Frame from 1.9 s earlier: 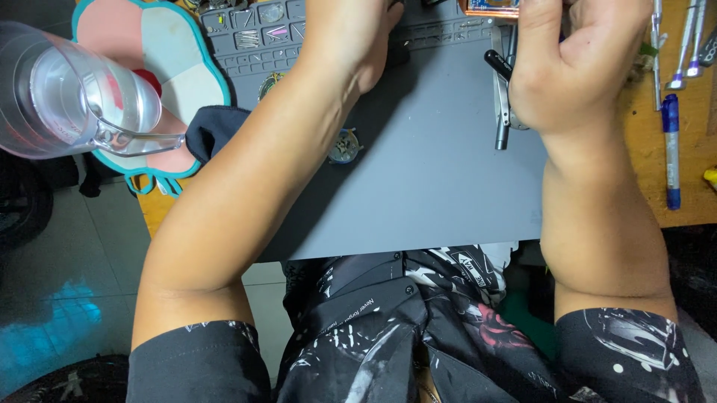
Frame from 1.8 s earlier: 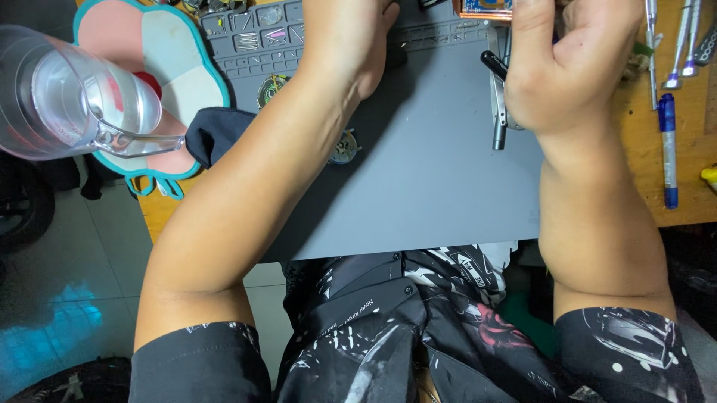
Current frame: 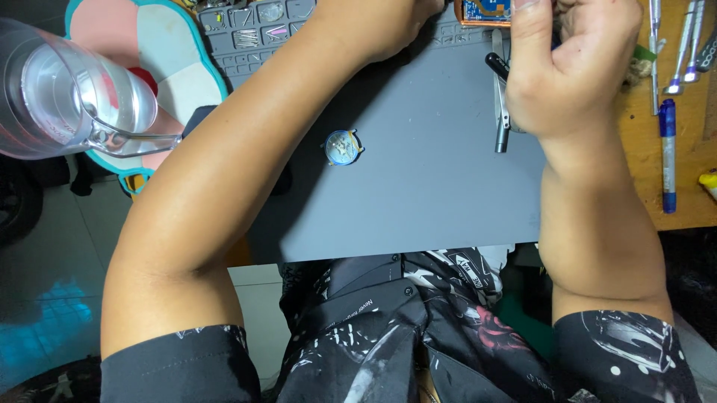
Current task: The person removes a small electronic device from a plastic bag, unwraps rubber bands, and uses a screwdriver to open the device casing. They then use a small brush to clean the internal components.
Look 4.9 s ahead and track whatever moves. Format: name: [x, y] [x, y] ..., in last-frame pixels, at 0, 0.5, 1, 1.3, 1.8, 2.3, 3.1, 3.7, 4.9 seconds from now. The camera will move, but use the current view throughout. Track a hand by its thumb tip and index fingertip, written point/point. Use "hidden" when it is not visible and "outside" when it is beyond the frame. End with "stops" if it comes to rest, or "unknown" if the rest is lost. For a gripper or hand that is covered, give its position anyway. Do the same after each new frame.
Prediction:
copper smartwatch body: hidden [434, 35] [388, 106] [413, 96] [435, 85] [408, 102] [404, 102] [403, 103] [422, 156]
round blue strapless watch: [343, 147] hidden hidden hidden [371, 141] hidden hidden hidden [354, 112]

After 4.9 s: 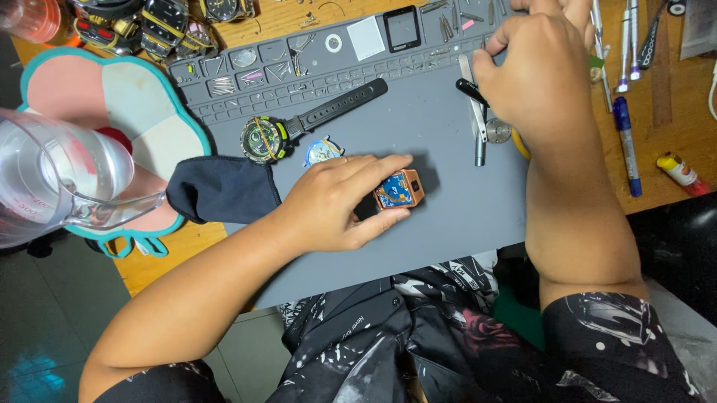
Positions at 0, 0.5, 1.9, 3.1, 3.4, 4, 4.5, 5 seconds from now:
copper smartwatch body: [398, 190] [349, 145] [394, 178] [317, 164] [307, 167] [308, 171] [322, 173] [321, 169]
dark maroon back cover: hidden [352, 147] hidden [320, 169] [311, 173] hidden hidden hidden
dark gray precision screwdriver: hidden [549, 46] hidden [386, 162] [394, 159] [374, 156] stops
left hand: [406, 213]/[407, 161] [332, 142]/[388, 136] [397, 199]/[412, 173] [357, 160]/[363, 155] [345, 156]/[354, 154] [349, 154]/[354, 151] stops
right hand: [486, 52]/[491, 59] outside [475, 24]/[480, 21] [366, 160]/[372, 152] [371, 165]/[367, 146] [371, 158]/[353, 139] [375, 159]/[359, 140] [375, 162]/[356, 152]

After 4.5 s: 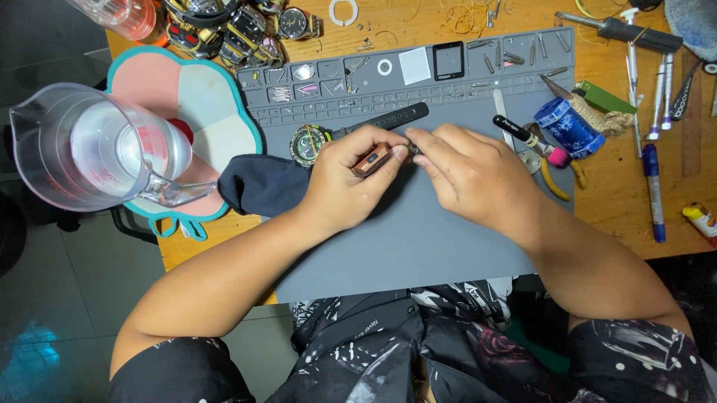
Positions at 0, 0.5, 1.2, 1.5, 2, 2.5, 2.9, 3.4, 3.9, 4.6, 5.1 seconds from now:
copper smartwatch body: [371, 160] [369, 156] [347, 130] [362, 141] [367, 161] [365, 167] [365, 167] [359, 151] [361, 155] [359, 166] [356, 166]
dark maroon back cover: hidden hidden [348, 133] [360, 144] [366, 160] [364, 166] [364, 167] [358, 149] [360, 153] [359, 166] [356, 166]
dark gray precision screwdriver: [417, 150] [420, 151] [445, 172] [481, 151] [483, 189] [483, 190] [484, 186] [470, 194] [475, 199] [473, 191] [454, 207]
left hand: [402, 148]/[407, 146] [399, 150]/[406, 147] [387, 133]/[392, 139] [358, 109]/[393, 126] [369, 123]/[393, 144] [371, 138]/[395, 153] [373, 138]/[394, 152] [379, 169]/[384, 148] [378, 175]/[389, 151] [366, 142]/[389, 146] [366, 138]/[384, 147]
right hand: [421, 153]/[408, 134] [421, 155]/[403, 145] [456, 191]/[427, 159] [467, 161]/[460, 141] [479, 204]/[466, 173] [480, 201]/[468, 175] [469, 186]/[460, 170] [456, 197]/[448, 182] [457, 201]/[453, 187] [457, 197]/[448, 176] [438, 213]/[432, 195]

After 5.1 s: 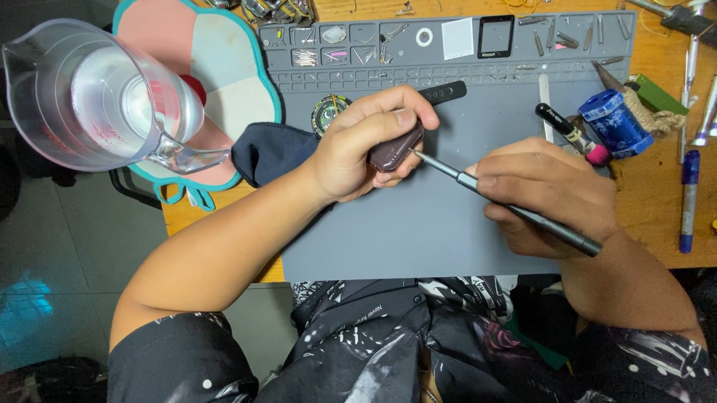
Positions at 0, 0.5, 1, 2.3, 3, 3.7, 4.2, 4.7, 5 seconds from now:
copper smartwatch body: [395, 147] [405, 154] [405, 148] [446, 132] [440, 127] [411, 109] [439, 148] [437, 159] [442, 152]
dark maroon back cover: [395, 147] [405, 154] [405, 148] [449, 133] [454, 137] [490, 96] [497, 101] stops
dark gray precision screwdriver: [509, 203] [513, 205] [513, 200] [491, 137] [491, 151] [520, 97] [570, 156] [567, 186] [562, 185]
small battery with yellow tape: hidden hidden hidden hidden hidden [409, 105] [441, 145] [445, 157] [450, 150]
left hand: [412, 116]/[429, 128] [420, 112]/[433, 133] [410, 100]/[434, 124] [439, 144]/[445, 81] [436, 125]/[459, 91] [380, 67]/[455, 92] [422, 107]/[474, 119] [437, 173]/[459, 152] [444, 171]/[467, 148]
right hand: [490, 207]/[483, 187] [461, 199]/[457, 176] [463, 200]/[456, 178] [437, 157]/[469, 116] [446, 157]/[472, 135] [517, 91]/[504, 81] [526, 145]/[520, 127] [520, 187]/[514, 162] [516, 185]/[512, 157]

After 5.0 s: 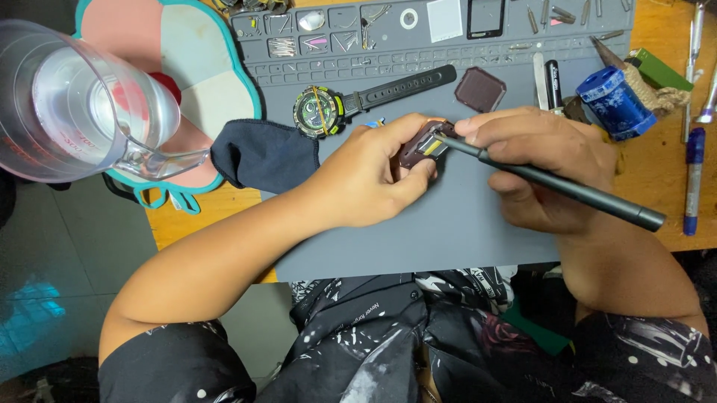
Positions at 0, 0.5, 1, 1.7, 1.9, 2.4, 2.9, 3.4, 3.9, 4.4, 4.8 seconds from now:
copper smartwatch body: [426, 147] [420, 146] [419, 150] [428, 172] [437, 167] [430, 147] [432, 115] [437, 122] [428, 171] stops
dark gray precision screwdriver: [549, 180] [553, 183] [565, 178] [574, 154] [580, 124] [481, 154] [548, 102] [519, 96] [498, 117] [493, 128] [502, 115]
small battery with yellow tape: [434, 146] [428, 146] [428, 151] [438, 175] [448, 170] [442, 144] [489, 113] [474, 130] [474, 130] [472, 134] [443, 127]
left hand: [429, 167]/[452, 142] [425, 161]/[458, 135] [427, 164]/[440, 165] [439, 188]/[448, 186] [444, 189]/[456, 178] [443, 172]/[464, 144] [425, 132]/[450, 99] [435, 145]/[459, 101] [433, 189]/[443, 147] [430, 198]/[420, 144] [433, 141]/[447, 132]
right hand: [501, 182]/[497, 152] [512, 184]/[500, 156] [524, 183]/[510, 156] [527, 166]/[507, 151] [533, 140]/[517, 127] [453, 155]/[453, 150] [496, 113]/[517, 100] [489, 107]/[493, 101] [480, 146]/[482, 116] [480, 142]/[480, 133] [456, 133]/[481, 128]

